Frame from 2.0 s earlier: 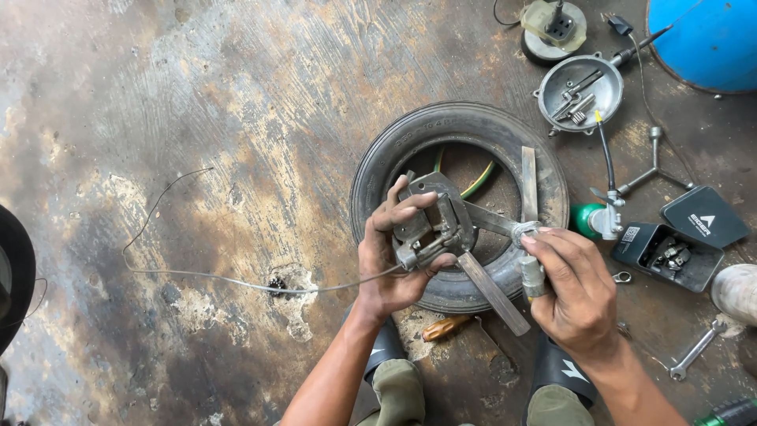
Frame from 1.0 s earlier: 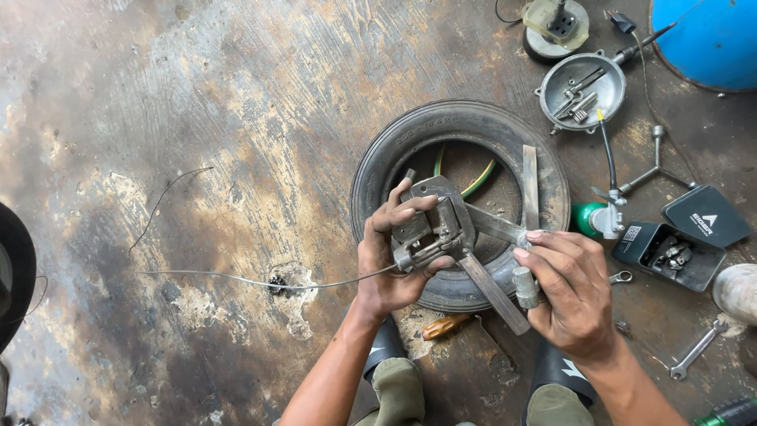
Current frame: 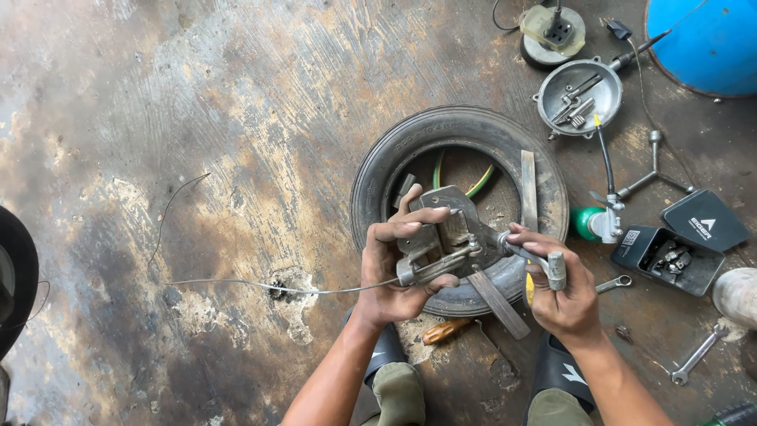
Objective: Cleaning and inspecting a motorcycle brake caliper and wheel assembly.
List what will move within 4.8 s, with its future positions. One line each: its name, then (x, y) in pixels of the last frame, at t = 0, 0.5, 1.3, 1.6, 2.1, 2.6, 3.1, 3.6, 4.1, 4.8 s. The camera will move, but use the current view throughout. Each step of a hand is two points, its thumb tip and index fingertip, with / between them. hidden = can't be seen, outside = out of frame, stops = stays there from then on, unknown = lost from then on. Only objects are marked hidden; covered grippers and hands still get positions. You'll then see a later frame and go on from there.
gray metal brake lever assembly with cable: (459, 232) (460, 232) (443, 221) (432, 211) (412, 192) (396, 185) (390, 153) (386, 159) (401, 153) (413, 158)
left hand: (461, 282)/(418, 235) (460, 282)/(416, 232) (426, 229)/(389, 191) (406, 212)/(374, 187) (384, 180)/(367, 169) (377, 176)/(351, 168) (374, 153)/(345, 139) (397, 178)/(357, 159) (395, 151)/(367, 138) (412, 146)/(380, 135)
right hand: (525, 265)/(523, 247) (494, 282)/(513, 235) (493, 270)/(498, 231) (614, 230)/(506, 210) (631, 217)/(537, 196) (525, 209)/(496, 193) (518, 208)/(497, 189) (508, 214)/(501, 189) (486, 179)/(495, 152) (508, 188)/(524, 149)

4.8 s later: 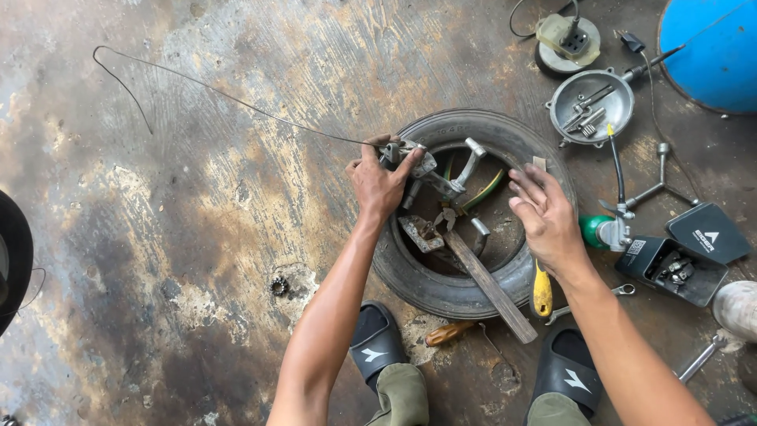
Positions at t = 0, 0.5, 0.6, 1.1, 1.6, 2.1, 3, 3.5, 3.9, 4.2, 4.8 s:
gray metal brake lever assembly with cable: (421, 167) (425, 185) (425, 185) (376, 188) (294, 245) (360, 244) (451, 172) (457, 169) (447, 173) (453, 173) (456, 173)
left hand: (421, 155)/(390, 142) (429, 177)/(400, 155) (430, 177)/(400, 154) (382, 201)/(341, 190) (299, 263)/(273, 282) (351, 235)/(336, 206) (420, 183)/(416, 159) (437, 190)/(442, 138) (438, 186)/(430, 163) (440, 187)/(435, 169) (438, 185)/(439, 185)
right hand: (515, 202)/(531, 165) (506, 214)/(522, 179) (506, 212)/(524, 178) (568, 181)/(489, 175) (520, 214)/(452, 211) (577, 171)/(531, 179) (506, 209)/(507, 185) (508, 210)/(507, 188) (502, 211)/(498, 189) (509, 204)/(504, 183) (498, 215)/(494, 193)

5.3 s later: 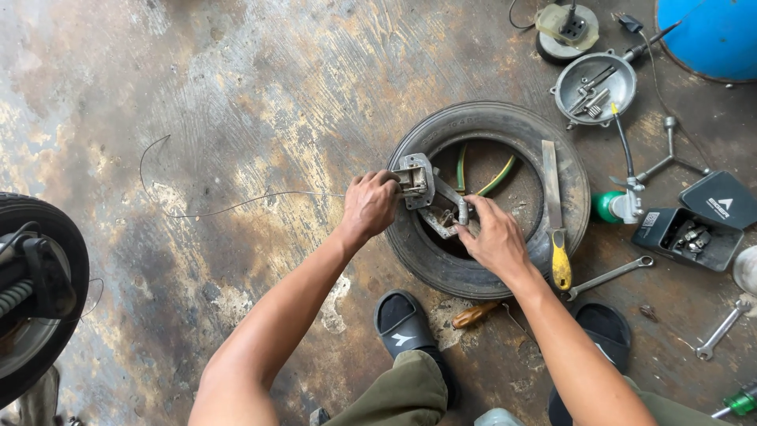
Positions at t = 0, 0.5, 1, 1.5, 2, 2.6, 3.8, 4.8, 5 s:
gray metal brake lever assembly with cable: (428, 183) (428, 185) (413, 181) (414, 182) (422, 191) (425, 207) (428, 217) (428, 207) (428, 209)
left hand: (397, 196)/(394, 194) (384, 197)/(389, 193) (380, 206)/(382, 196) (398, 202)/(393, 191) (389, 201)/(385, 185) (380, 227)/(377, 209) (405, 238)/(410, 222) (405, 233)/(396, 223) (395, 224)/(390, 222)
right hand: (462, 229)/(466, 199) (464, 229)/(469, 199) (418, 216)/(405, 197) (414, 214)/(409, 193) (446, 232)/(447, 202) (450, 241)/(479, 204) (464, 225)/(464, 221) (464, 215)/(458, 209) (469, 217)/(465, 210)

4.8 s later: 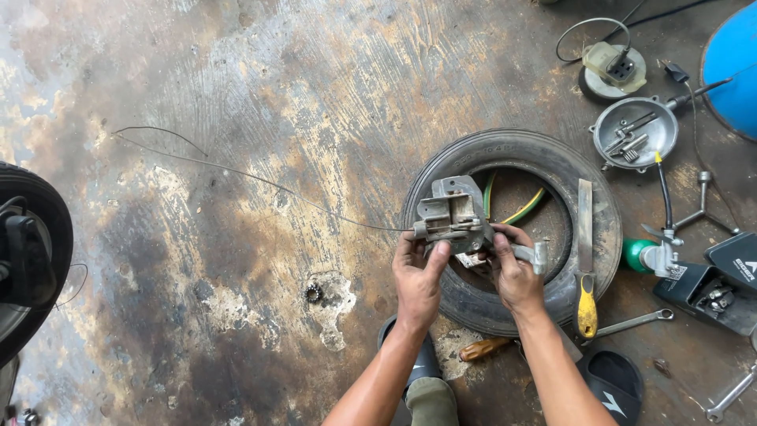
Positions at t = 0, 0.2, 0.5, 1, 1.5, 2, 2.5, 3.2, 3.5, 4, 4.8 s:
gray metal brake lever assembly with cable: (468, 221) (467, 223) (471, 225) (464, 234) (462, 236) (458, 241) (463, 226) (469, 225) (473, 228) (471, 225) (447, 239)
left hand: (450, 246)/(438, 234) (435, 235)/(427, 232) (437, 244)/(435, 235) (432, 252)/(429, 246) (441, 265)/(438, 252) (445, 255)/(444, 248) (422, 248)/(424, 235) (411, 245)/(420, 238) (410, 249)/(418, 247) (401, 262)/(395, 260) (425, 263)/(417, 253)
right hand: (500, 233)/(493, 226) (506, 236)/(502, 228) (515, 235)/(511, 230) (516, 235)/(511, 233) (500, 236)/(493, 232) (480, 255)/(476, 251) (497, 244)/(489, 238) (518, 243)/(509, 236) (525, 246)/(520, 240) (522, 248)/(517, 236) (483, 256)/(477, 251)

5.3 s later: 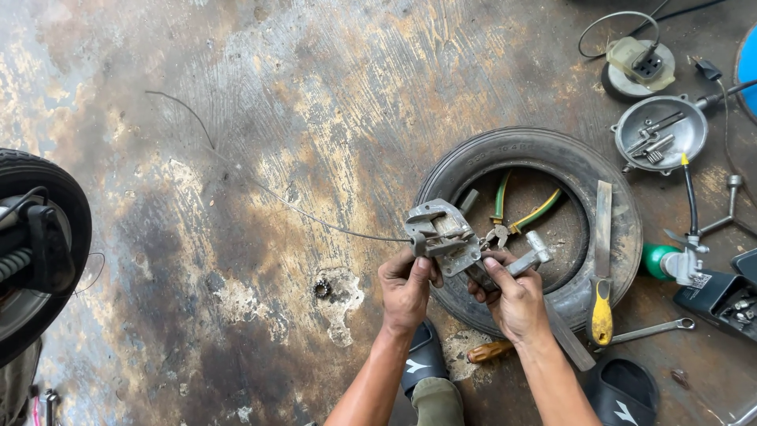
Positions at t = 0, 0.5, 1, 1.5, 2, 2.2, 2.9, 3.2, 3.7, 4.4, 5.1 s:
gray metal brake lever assembly with cable: (457, 243) (457, 249) (472, 234) (473, 238) (466, 255) (467, 254) (481, 248) (485, 247) (468, 234) (458, 239) (466, 249)
left hand: (426, 259)/(425, 244) (435, 257)/(436, 252) (424, 253)/(421, 238) (423, 263)/(425, 247) (413, 291)/(411, 274) (414, 266)/(418, 257) (435, 261)/(435, 260) (437, 264)/(435, 261) (434, 252)/(435, 245) (426, 243)/(415, 237) (412, 263)/(413, 259)
right hand: (490, 260)/(485, 256) (485, 267)/(483, 263) (510, 262)/(505, 251) (520, 259)/(515, 246) (512, 256)/(502, 255) (507, 259)/(498, 255) (511, 261)/(505, 256) (514, 260)/(508, 254) (503, 254)/(499, 250) (492, 264)/(484, 261) (509, 260)/(497, 258)

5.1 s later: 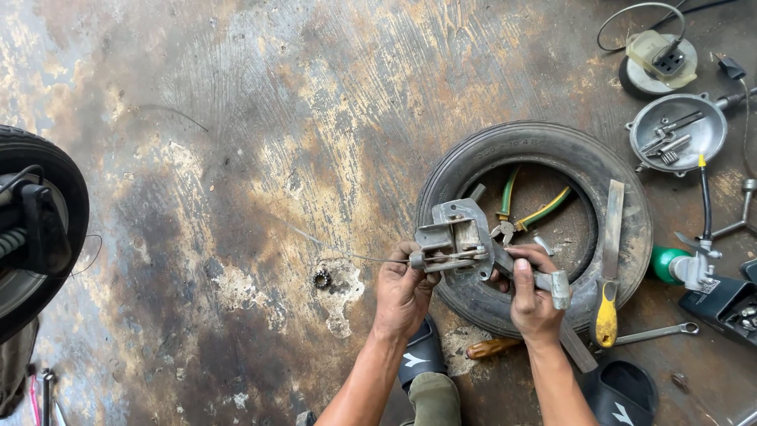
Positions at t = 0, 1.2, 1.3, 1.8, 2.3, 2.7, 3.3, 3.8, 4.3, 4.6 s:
gray metal brake lever assembly with cable: (474, 244) (486, 232) (482, 232) (482, 235) (469, 240) (458, 238) (464, 233) (445, 234) stops
left hand: (418, 257)/(419, 252) (422, 259)/(424, 241) (421, 256)/(426, 236) (430, 260)/(432, 241) (433, 264)/(431, 248) (418, 257)/(415, 247) (430, 263)/(426, 239) (410, 255)/(405, 236) (420, 258)/(412, 240) (426, 258)/(420, 248)
right hand: (519, 257)/(506, 254) (536, 255)/(528, 250) (536, 254)/(528, 249) (532, 255)/(520, 252) (515, 265)/(511, 255) (507, 266)/(507, 256) (511, 261)/(512, 253) (486, 276)/(487, 249) (468, 282)/(474, 268) (430, 263)/(428, 260)

